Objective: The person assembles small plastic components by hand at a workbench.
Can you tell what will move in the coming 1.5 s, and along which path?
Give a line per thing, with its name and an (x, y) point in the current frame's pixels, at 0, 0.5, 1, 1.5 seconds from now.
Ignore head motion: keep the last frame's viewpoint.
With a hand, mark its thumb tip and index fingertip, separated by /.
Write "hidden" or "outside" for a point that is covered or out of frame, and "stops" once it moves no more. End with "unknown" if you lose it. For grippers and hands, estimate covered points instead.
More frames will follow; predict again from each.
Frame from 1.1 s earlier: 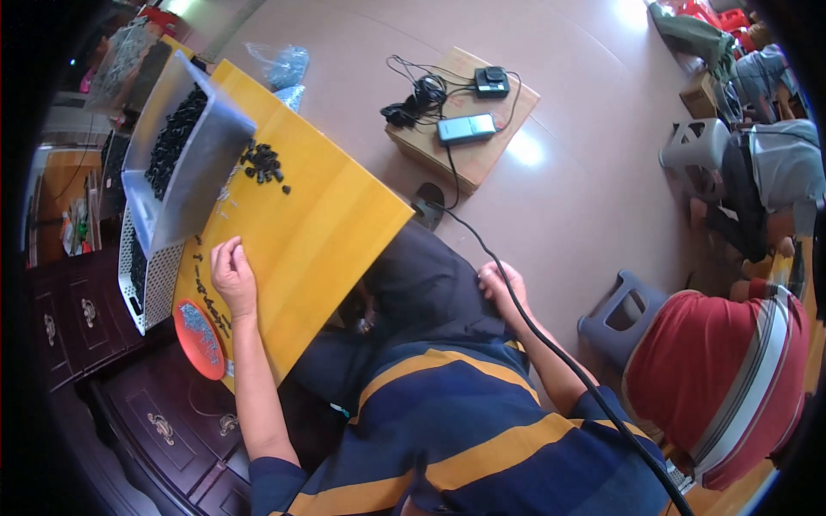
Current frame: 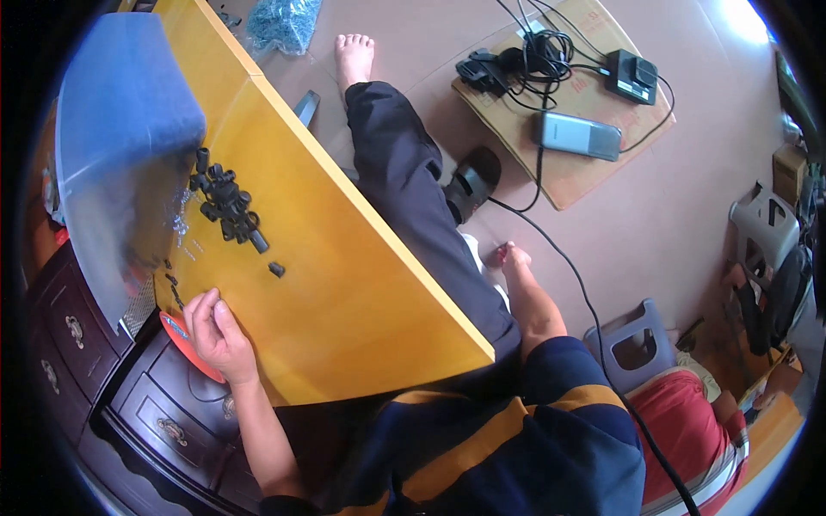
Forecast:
right hand: (509, 241)/(505, 246) (470, 242)/(478, 251) (476, 243)/(475, 252) (508, 234)/(509, 239)

